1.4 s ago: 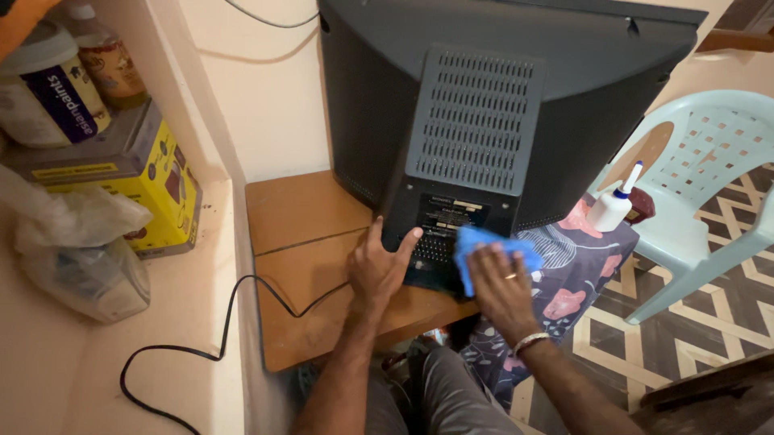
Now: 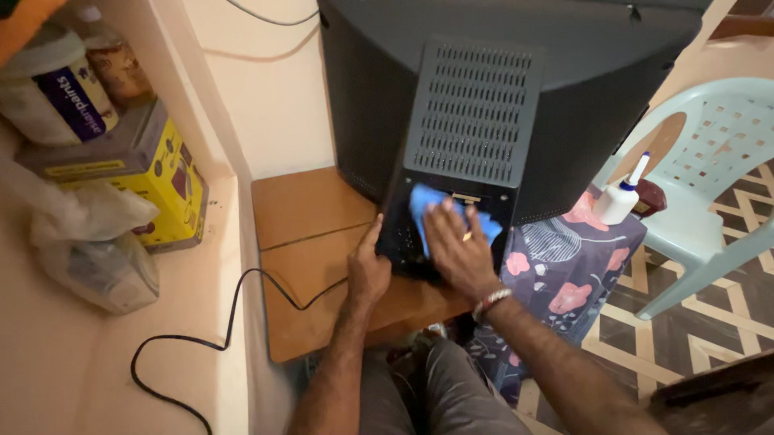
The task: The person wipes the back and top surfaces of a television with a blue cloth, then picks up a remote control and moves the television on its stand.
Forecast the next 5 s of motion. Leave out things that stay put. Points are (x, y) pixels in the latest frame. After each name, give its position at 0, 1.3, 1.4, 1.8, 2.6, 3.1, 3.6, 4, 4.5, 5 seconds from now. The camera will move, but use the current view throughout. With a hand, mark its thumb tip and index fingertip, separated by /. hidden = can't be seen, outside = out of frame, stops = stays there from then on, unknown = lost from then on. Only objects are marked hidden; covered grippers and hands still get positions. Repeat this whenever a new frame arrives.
blue cloth: (447, 217) (547, 175) (533, 172) (510, 246) (469, 158) (453, 130) (574, 46) (524, 21) (576, 23) outside
left hand: (375, 253)/(379, 213) (426, 228)/(384, 184) (429, 227)/(387, 181) (419, 226)/(389, 184) (412, 223)/(387, 186) (387, 195)/(378, 167) (460, 82)/(424, 45) (467, 88)/(424, 52) (524, 33)/(485, 8) (548, 24)/outside
right hand: (439, 240)/(426, 214) (528, 217)/(538, 166) (499, 217)/(493, 170) (486, 274)/(477, 252) (451, 194)/(428, 146) (418, 152)/(412, 110) (518, 45)/(529, 8) (497, 41)/outside (517, 30)/outside (648, 9)/outside

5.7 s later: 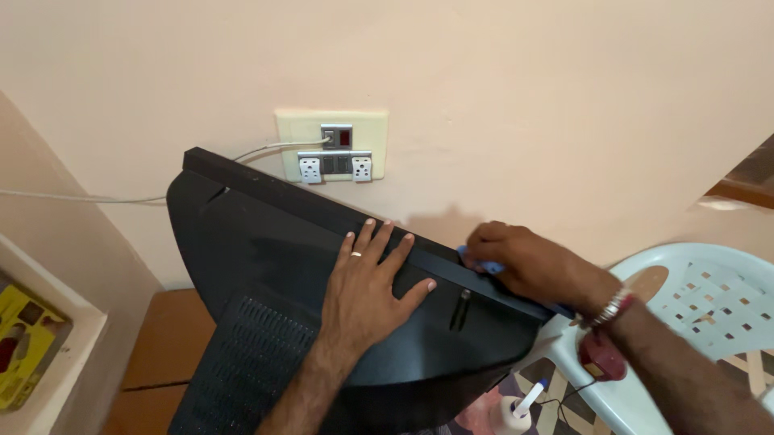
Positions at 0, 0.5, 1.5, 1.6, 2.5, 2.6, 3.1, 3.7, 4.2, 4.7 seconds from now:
blue cloth: (486, 262) (484, 259) (475, 256) (451, 254) (224, 172) (215, 166) (268, 203) (287, 372) outside outside
left hand: (430, 285)/(406, 237) (432, 285)/(408, 237) (430, 282)/(406, 235) (430, 282)/(405, 232) (300, 302)/(277, 289) (293, 301)/(272, 290) (267, 318)/(259, 299) (245, 387)/(230, 353) outside/(198, 410) (192, 418)/(210, 407)
right hand: (492, 269)/(468, 264) (489, 267)/(468, 262) (477, 262)/(458, 257) (453, 256)/(433, 246) (173, 202)/(168, 183) (167, 193)/(168, 180) (242, 239)/(226, 211) (231, 428)/(220, 368) outside outside

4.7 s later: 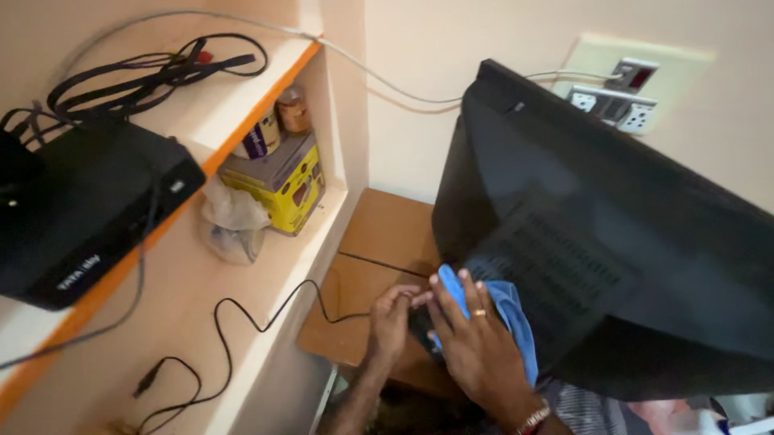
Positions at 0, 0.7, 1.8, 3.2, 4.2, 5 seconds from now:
blue cloth: (490, 320) (545, 278) (514, 296) (453, 381) (505, 307) (456, 253)
left hand: (404, 293)/(417, 290) (381, 329)/(389, 307) (409, 328)/(406, 312) (433, 360)/(435, 345) (535, 336)/(534, 278) (460, 261)/(471, 270)
right hand: (433, 334)/(432, 292) (584, 257)/(603, 233) (451, 308)/(460, 268) (468, 335)/(451, 334) (572, 300)/(577, 288) (527, 322)/(535, 301)

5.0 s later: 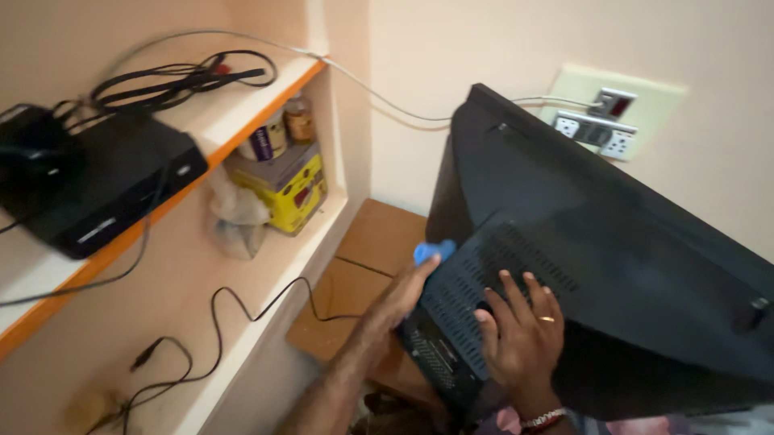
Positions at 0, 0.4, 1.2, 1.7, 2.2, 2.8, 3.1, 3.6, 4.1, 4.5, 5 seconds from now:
blue cloth: (433, 253) (403, 310) (402, 303) (526, 398) (678, 359) (769, 405) outside outside (762, 388) outside outside
left hand: (435, 258)/(448, 270) (410, 288)/(430, 299) (396, 279)/(409, 285) (559, 345)/(564, 315) (646, 327)/(660, 273) (637, 327)/(632, 272) (639, 331)/(632, 276) (745, 325)/(739, 276) (744, 308)/(745, 273) (729, 285)/(733, 250) (740, 286)/(718, 228)
right hand: (480, 306)/(491, 290) (486, 310)/(496, 296) (486, 320)/(499, 300) (544, 382)/(568, 372) (608, 359)/(669, 361) (735, 412)/(741, 394) (756, 399)/(771, 386) outside (743, 389)/(763, 385) (710, 363)/(734, 353) (681, 251)/(686, 233)

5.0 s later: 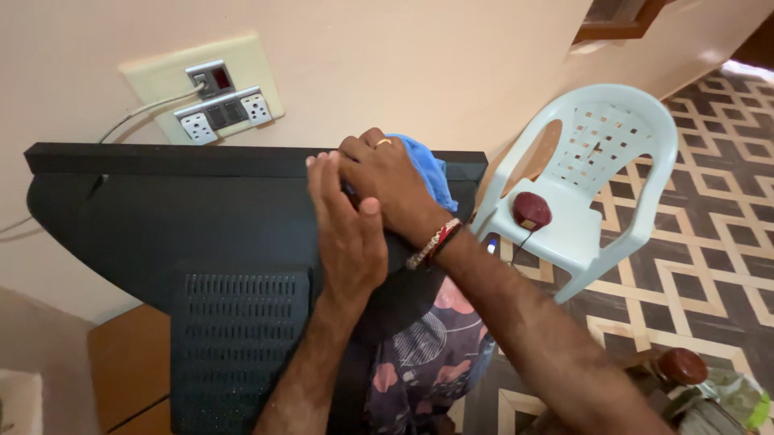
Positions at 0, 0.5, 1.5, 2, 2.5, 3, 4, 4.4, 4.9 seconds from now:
blue cloth: (421, 172) (441, 256) (403, 361) (542, 276) (519, 188) (534, 214) (576, 149) (603, 139) (599, 172)
white spray bottle: (482, 277) (482, 277) (482, 277) (482, 277) (482, 277) (498, 269) (554, 182) (589, 158) (584, 171)
left hand: (376, 203)/(336, 157) (405, 209)/(363, 162) (415, 211)/(384, 178) (421, 216)/(391, 191) (521, 281)/(497, 259) (503, 275)/(483, 266) (529, 235)/(505, 209) (556, 204)/(542, 186) (531, 251)/(513, 238)
right hand: (343, 185)/(335, 166) (460, 241)/(468, 232) (413, 347)/(418, 337) (555, 261)/(552, 256) (497, 190)/(488, 186) (502, 231)/(488, 226) (553, 190)/(547, 183) (586, 165)/(589, 159) (582, 179)/(585, 177)

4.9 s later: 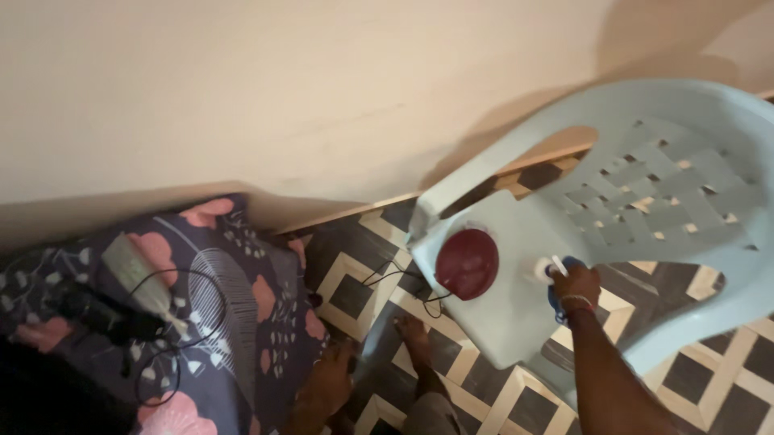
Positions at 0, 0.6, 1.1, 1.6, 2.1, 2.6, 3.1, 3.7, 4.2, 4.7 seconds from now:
white spray bottle: (547, 271) (538, 277) (526, 286) stops
black remote control: (94, 311) (94, 311) (94, 311) (94, 311) (49, 282) (61, 249) (66, 283) (116, 275) (358, 261) (551, 230)
white remote in plastic wrap: (139, 277) (139, 277) (139, 277) (139, 277) (139, 277) (122, 262) (103, 246) (157, 247) (388, 252) (575, 235)
black adapter with cable: (145, 329) (145, 329) (145, 329) (145, 329) (122, 322) (96, 314) (127, 326) (151, 298) (368, 293) (549, 261)
left hand: (353, 379)/(351, 340) (360, 370)/(358, 331) (243, 331)/(218, 303) (170, 388)/(139, 372) (164, 356)/(148, 342) (112, 355)/(108, 346) (145, 322)/(113, 323) (157, 333)/(131, 324) (359, 304)/(346, 267) (468, 320)/(457, 281)
right hand: (550, 271)/(561, 267) (548, 275)/(564, 269) (268, 297)/(267, 281) (94, 353)/(85, 341) (74, 327)/(42, 276) (90, 273)/(71, 228) (100, 330)/(60, 268) (155, 321)/(128, 251) (351, 315)/(375, 244) (539, 274)/(568, 221)

